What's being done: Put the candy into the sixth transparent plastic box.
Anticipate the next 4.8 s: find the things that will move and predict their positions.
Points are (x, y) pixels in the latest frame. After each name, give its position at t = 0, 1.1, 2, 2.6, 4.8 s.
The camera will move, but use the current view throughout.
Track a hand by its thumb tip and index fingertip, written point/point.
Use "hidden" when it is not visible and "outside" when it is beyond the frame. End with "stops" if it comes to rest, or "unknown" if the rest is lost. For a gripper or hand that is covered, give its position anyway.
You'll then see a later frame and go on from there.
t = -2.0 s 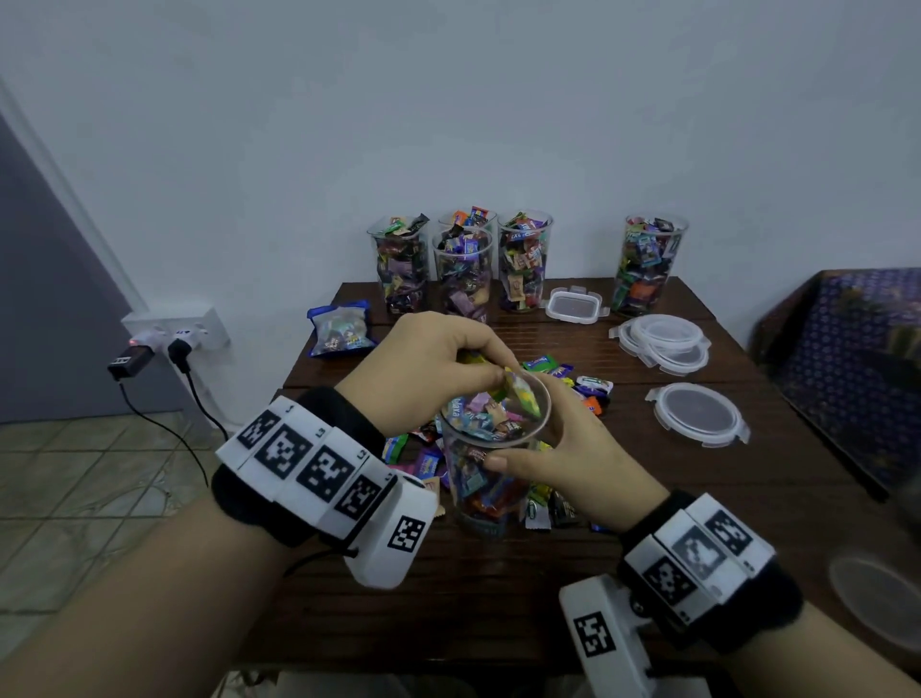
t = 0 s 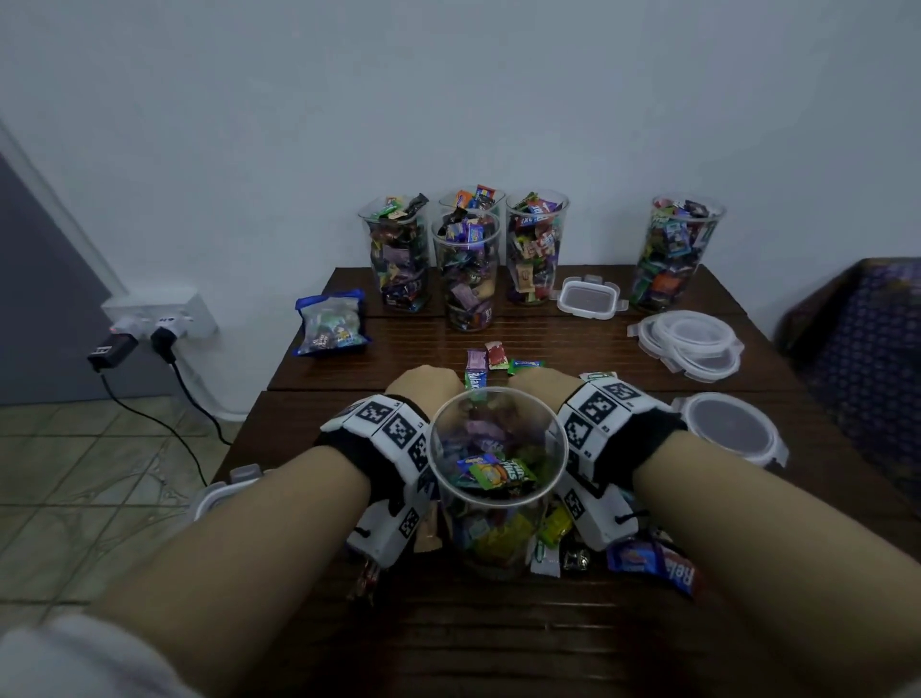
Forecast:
handful of candy with orange and blue wrappers: hidden (427, 323) (437, 339) (508, 416) hidden
left hand: (457, 414)/(442, 419) (438, 307)/(440, 315) (447, 317)/(453, 327) (522, 408)/(530, 416) (429, 460)/(427, 442)
right hand: (508, 412)/(523, 420) (521, 348)/(516, 346) (491, 459)/(505, 349) (492, 521)/(503, 403) (546, 486)/(528, 450)

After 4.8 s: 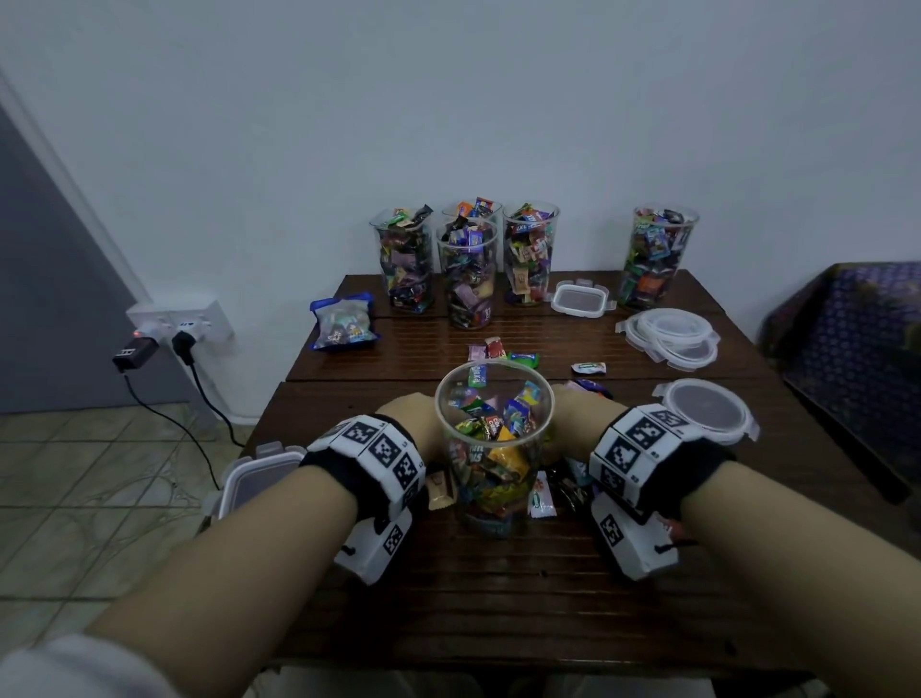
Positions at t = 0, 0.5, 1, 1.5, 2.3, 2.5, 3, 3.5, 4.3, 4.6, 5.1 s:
handful of candy with red and blue wrappers: hidden hidden (427, 389) (425, 331) (457, 318) (475, 316) (501, 341) (511, 404) (494, 400) stops
handful of candy with yellow and magenta wrappers: hidden hidden (564, 407) (551, 328) (485, 417) (485, 417) hidden hidden hidden hidden hidden
left hand: (435, 437)/(432, 423) (441, 422)/(430, 430) (418, 403)/(417, 410) (431, 357)/(426, 360) (463, 345)/(457, 350) (484, 344)/(479, 351) (505, 379)/(507, 382) (524, 383)/(543, 387) (442, 472)/(436, 416) (445, 499)/(443, 424) (432, 442)/(428, 449)
right hand: (541, 460)/(525, 431) (548, 421)/(539, 428) (571, 407)/(553, 409) (567, 326)/(538, 329) (489, 382)/(483, 317) (481, 450)/(522, 330) (482, 461)/(504, 371) (490, 455)/(505, 377) (550, 486)/(536, 409) (548, 512)/(522, 425) (546, 458)/(523, 443)

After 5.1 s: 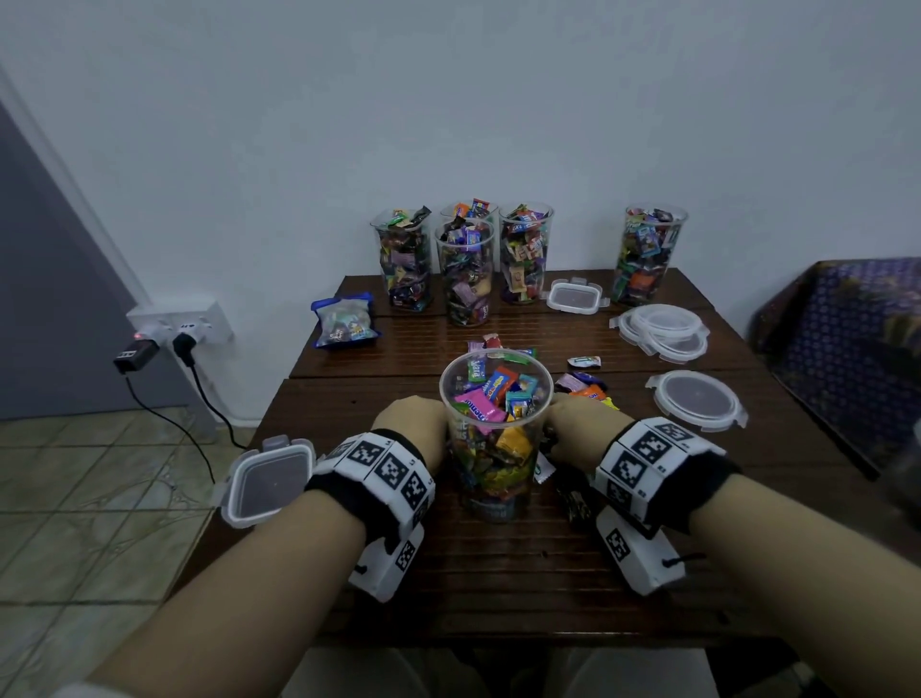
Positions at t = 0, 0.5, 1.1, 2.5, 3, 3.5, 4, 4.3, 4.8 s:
handful of candy with beige wrapper: hidden (440, 427) (432, 374) (425, 353) (429, 351) (473, 340) (510, 388) stops
handful of candy with silver and dark wrappers: hidden hidden (559, 411) (544, 315) (489, 377) (490, 398) hidden hidden hidden
left hand: (435, 432)/(431, 440) (428, 426)/(428, 431) (440, 361)/(444, 364) (438, 337)/(438, 337) (442, 333)/(441, 333) (485, 323)/(488, 317) (524, 330)/(536, 326) (527, 368)/(539, 360) (491, 357)/(530, 348)
right hand: (545, 447)/(522, 434) (570, 425)/(551, 421) (567, 436)/(556, 421) (539, 332)/(540, 325) (485, 380)/(465, 353) (477, 437)/(511, 335) (481, 438)/(505, 345) stops

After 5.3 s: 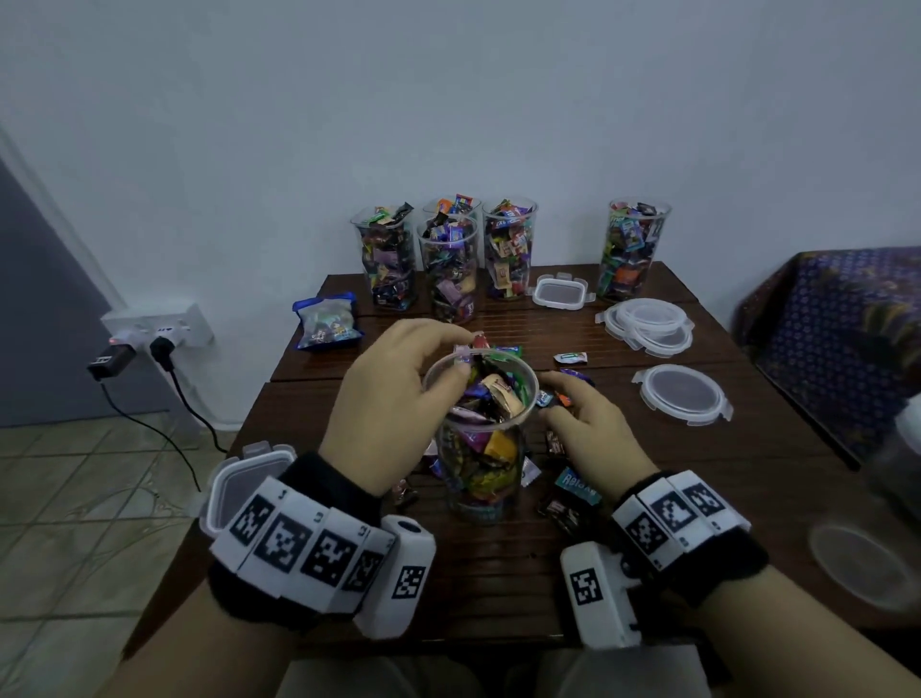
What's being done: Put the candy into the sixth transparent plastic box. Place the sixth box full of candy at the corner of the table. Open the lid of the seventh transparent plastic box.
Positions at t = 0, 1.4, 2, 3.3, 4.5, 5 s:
clear plastic container full of candy: (482, 435) (417, 288) (404, 292) (396, 291) stops
tall clear plastic container: (878, 521) (878, 521) (878, 521) (878, 521) (731, 365) (482, 450)
round white clip lid: (911, 423) (911, 423) (911, 423) (911, 423) (774, 283) (486, 375)
left hand: (463, 360)/(476, 334) (429, 254)/(368, 228) (417, 264)/(354, 244) outside (788, 353)/(746, 251) (497, 458)/(487, 322)
right hand: (541, 403)/(531, 371) (528, 440)/(547, 397) (528, 442)/(547, 397) (661, 523)/(663, 451) (665, 514)/(679, 533) (613, 539)/(600, 467)

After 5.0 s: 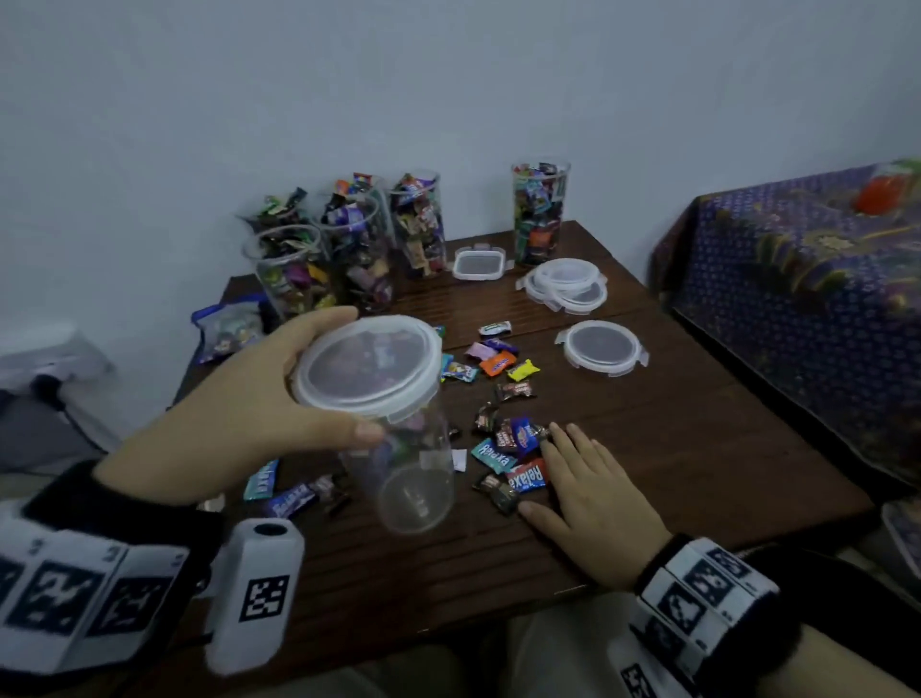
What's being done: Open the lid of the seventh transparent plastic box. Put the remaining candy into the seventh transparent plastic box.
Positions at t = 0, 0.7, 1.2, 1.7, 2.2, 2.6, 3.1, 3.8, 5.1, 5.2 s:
tall clear plastic container: (394, 442) (386, 476) (388, 476) (375, 460) (381, 455) (380, 460) (380, 448) stops
round white clip lid: (370, 366) (363, 418) (363, 417) (353, 397) (356, 395) (349, 397) (369, 322) (593, 339) (604, 331) (604, 331)
left hand: (376, 457)/(374, 307) (356, 500)/(297, 338) (323, 486)/(322, 472) (314, 416)/(300, 463) (305, 412)/(295, 457) (309, 464)/(313, 402) (394, 486)/(359, 378) (387, 493)/(359, 381) (399, 362)/(387, 319) (400, 361)/(399, 323)
right hand: (537, 506)/(531, 433) (488, 498)/(498, 437) (390, 345)/(384, 344) (338, 370)/(367, 371) (345, 366)/(355, 335) (329, 451)/(348, 328) (336, 388)/(362, 267) (570, 353)/(604, 316) (410, 339)/(409, 312) (406, 339)/(398, 315)

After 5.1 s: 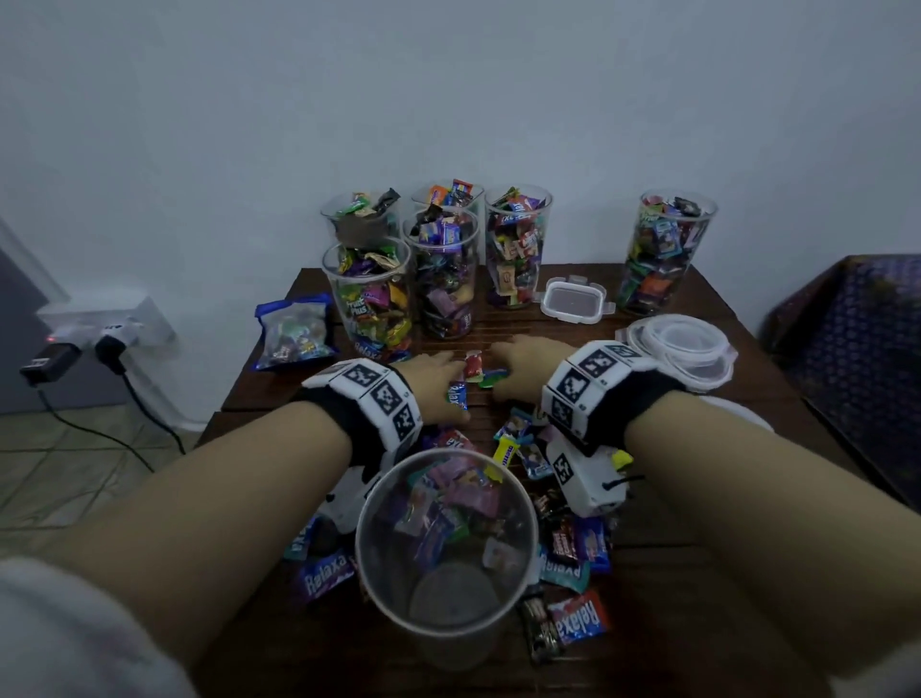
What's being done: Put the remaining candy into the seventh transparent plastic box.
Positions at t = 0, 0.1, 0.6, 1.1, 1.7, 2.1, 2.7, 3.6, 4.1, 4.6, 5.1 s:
handful of candy with green and purple wrappers: hidden hidden hidden hidden hidden hidden (372, 455) (357, 366) (374, 376) (477, 467) (456, 676)
handful of mixed wrapped candy: hidden hidden hidden hidden hidden hidden (596, 492) (447, 555) outside stops
left hand: (471, 413)/(463, 355) (472, 412)/(475, 362) (460, 455)/(481, 422) (372, 493)/(398, 435) (384, 604)/(405, 501) (382, 529)/(384, 521) (357, 495)/(349, 502) (363, 416)/(363, 423) (383, 431)/(394, 453) (449, 535)/(477, 531) (320, 509)/(335, 489)
right hand: (488, 388)/(489, 352) (482, 387)/(475, 352) (549, 427)/(529, 384) (582, 515)/(554, 448) (567, 640)/(509, 501) (573, 556)/(529, 511) (597, 483)/(603, 512) (427, 560)/(420, 565) (431, 656)/(476, 425) (423, 624)/(468, 476) (428, 617)/(479, 431)

